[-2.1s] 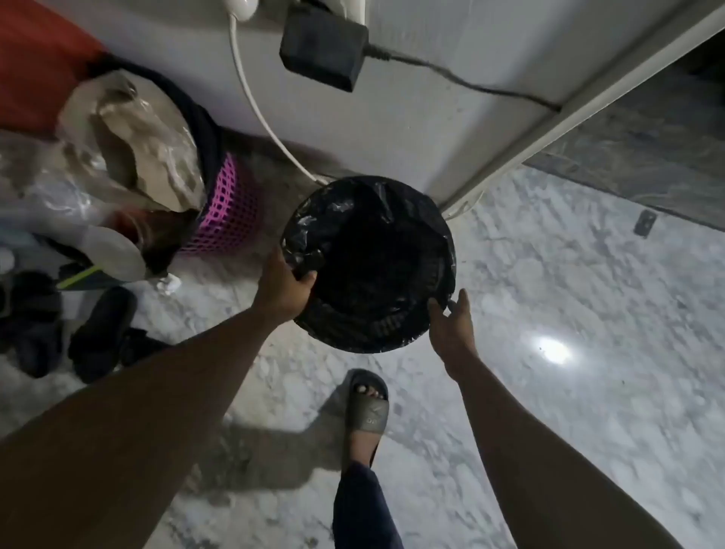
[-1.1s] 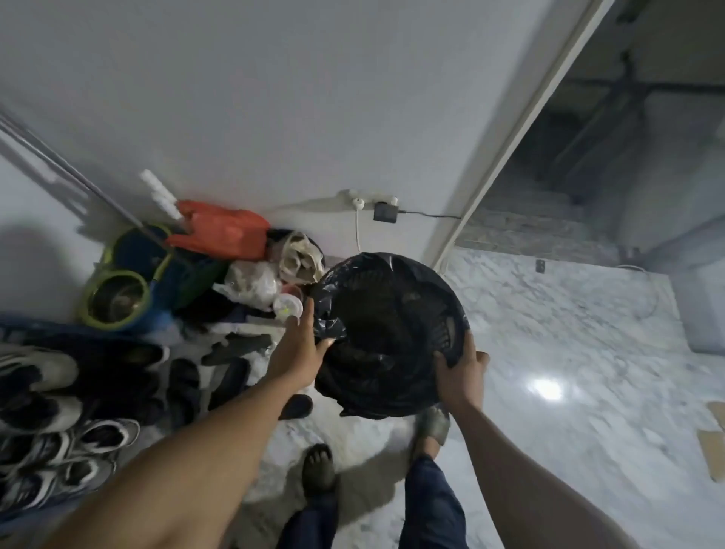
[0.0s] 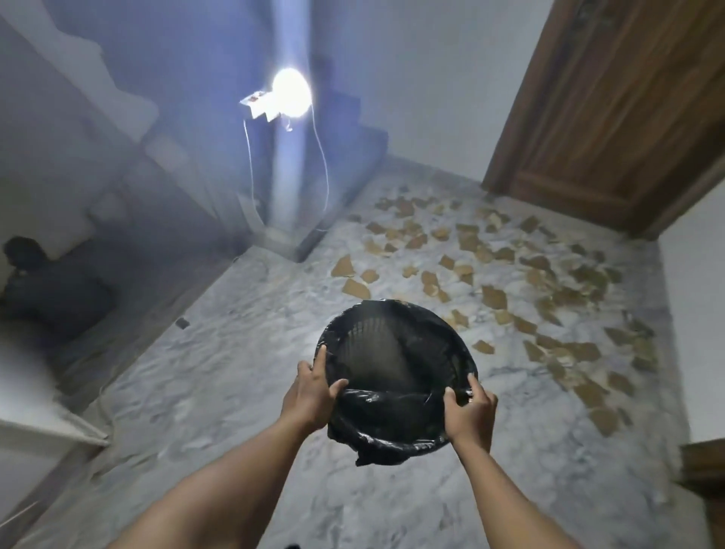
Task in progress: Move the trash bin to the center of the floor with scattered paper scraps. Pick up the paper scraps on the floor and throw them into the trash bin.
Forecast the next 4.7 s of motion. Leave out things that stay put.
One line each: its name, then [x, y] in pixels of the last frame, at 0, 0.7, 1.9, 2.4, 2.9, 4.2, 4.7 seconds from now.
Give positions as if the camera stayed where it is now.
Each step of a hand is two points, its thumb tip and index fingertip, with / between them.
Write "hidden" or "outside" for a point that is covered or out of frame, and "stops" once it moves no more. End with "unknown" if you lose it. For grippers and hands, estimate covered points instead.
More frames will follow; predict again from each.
black trash bin with liner: [395, 380] [435, 243] [437, 211] [434, 204] [431, 212] stops
left hand: [346, 375]/[321, 341] [404, 212]/[392, 193] [418, 208]/[413, 193] [418, 201]/[415, 198] [417, 223]/[417, 218] [413, 272]/[411, 269] [411, 275]/[411, 266]
right hand: [448, 388]/[468, 375] [468, 230]/[489, 229] [449, 219]/[458, 217] [444, 208]/[445, 208] [432, 226]/[435, 226] [433, 297]/[446, 292] [432, 277]/[440, 279]

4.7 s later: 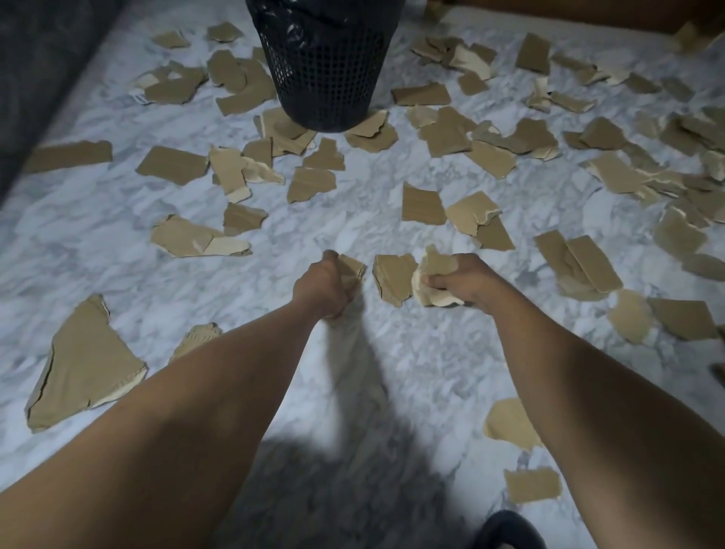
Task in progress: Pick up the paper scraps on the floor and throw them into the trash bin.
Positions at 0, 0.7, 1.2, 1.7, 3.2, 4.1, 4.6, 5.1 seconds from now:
bunch of brown paper scraps: [349, 275] [286, 283] [211, 350] [239, 292] [182, 399] [235, 366] [250, 361] [244, 364]
bunch of brown paper scraps: [437, 280] [391, 278] [358, 283] [367, 270] [301, 316] [334, 289] [310, 314] [307, 313]
left hand: [346, 294]/[331, 261] [301, 281]/[285, 290] [217, 353]/[195, 349] [248, 297]/[244, 292] [199, 413]/[176, 389] [260, 365]/[229, 347] [273, 353]/[220, 329] [266, 359]/[217, 329]
right hand: [418, 282]/[435, 273] [379, 280]/[391, 273] [343, 274]/[384, 270] [351, 265]/[362, 272] [289, 320]/[300, 305] [316, 293]/[333, 274] [301, 322]/[314, 287] [300, 323]/[308, 282]

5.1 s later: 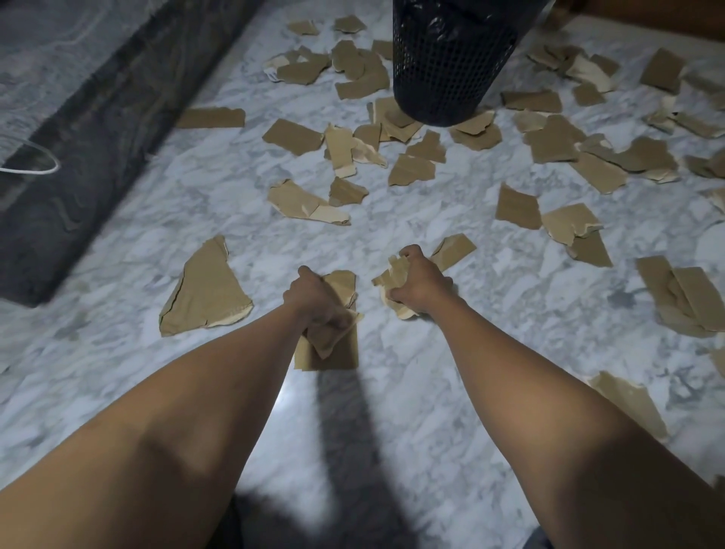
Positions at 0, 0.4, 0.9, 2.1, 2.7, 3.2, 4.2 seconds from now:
bunch of brown paper scraps: [332, 320] [274, 290] [262, 294] [430, 320] [470, 357] [534, 386] [512, 380]
bunch of brown paper scraps: [395, 286] [400, 292] [436, 249] [551, 316] [595, 379] [646, 364] [587, 427]
left hand: [356, 318]/[314, 284] [282, 285]/[245, 271] [285, 287]/[236, 275] [447, 322]/[422, 293] [478, 358]/[459, 324] [553, 381]/[526, 341] [538, 364]/[517, 354]
right hand: [389, 294]/[402, 258] [387, 297]/[414, 283] [419, 242]/[443, 244] [534, 307]/[554, 311] [588, 367]/[604, 381] [629, 349]/[643, 363] [564, 421]/[610, 431]

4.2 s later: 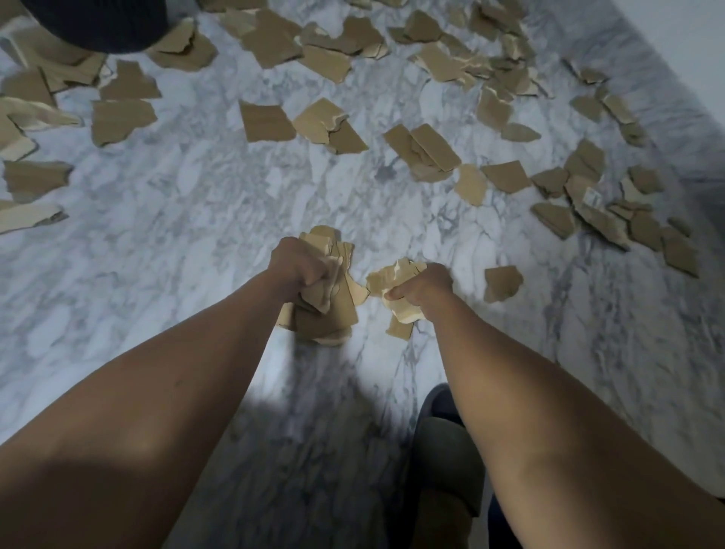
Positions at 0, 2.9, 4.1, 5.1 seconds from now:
bunch of brown paper scraps: [325, 288] [97, 273] [67, 308] outside
bunch of brown paper scraps: [399, 289] [118, 205] [110, 221] outside
left hand: [338, 262]/[317, 263] outside outside outside
right hand: [380, 295]/[416, 282] outside/[58, 166] [41, 220]/[79, 194] outside

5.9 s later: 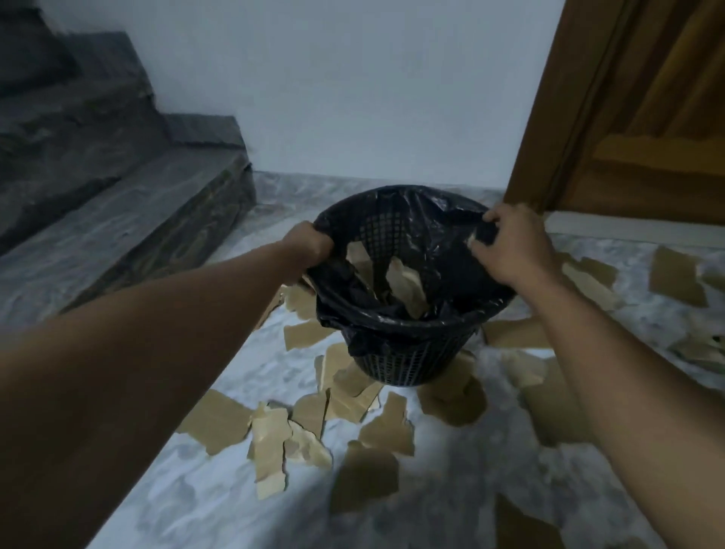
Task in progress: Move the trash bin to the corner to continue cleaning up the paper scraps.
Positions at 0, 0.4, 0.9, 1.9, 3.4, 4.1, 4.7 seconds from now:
black trash bin with liner: [408, 283] [395, 200] [251, 106] [332, 186] [337, 196] stops
bunch of brown paper scraps: hidden hidden hidden [216, 414] [224, 418] [226, 431] [339, 413]
bunch of brown paper scraps: hidden hidden hidden [299, 409] [281, 424] [290, 431] [371, 384]
left hand: [331, 249]/[327, 251] [307, 195]/[327, 202] [202, 174]/[209, 170] [294, 206]/[302, 182] [234, 428]/[213, 395] [234, 423]/[225, 413] [355, 424]/[345, 395]
right hand: [468, 240]/[484, 217] [474, 212]/[475, 223] [282, 187]/[289, 185] [341, 187]/[342, 201] [281, 426]/[298, 415] [274, 440]/[296, 409] [359, 357]/[369, 361]

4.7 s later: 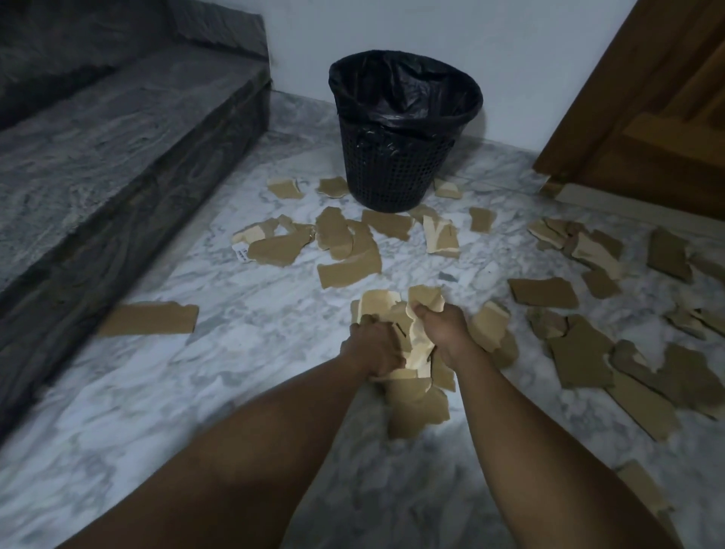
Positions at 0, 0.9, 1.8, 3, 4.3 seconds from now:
bunch of brown paper scraps: [391, 351] [400, 350] [372, 316] [341, 332] [345, 339]
bunch of brown paper scraps: [423, 326] [474, 342] [455, 358] [444, 364] [397, 344]
left hand: [405, 362]/[388, 335] [401, 359]/[389, 339] [369, 314]/[362, 316] [349, 324]/[322, 326] [346, 331]/[332, 330]
right hand: [414, 300]/[418, 305] [451, 335]/[478, 331] [427, 352]/[450, 340] [421, 349]/[446, 347] [388, 330]/[411, 330]

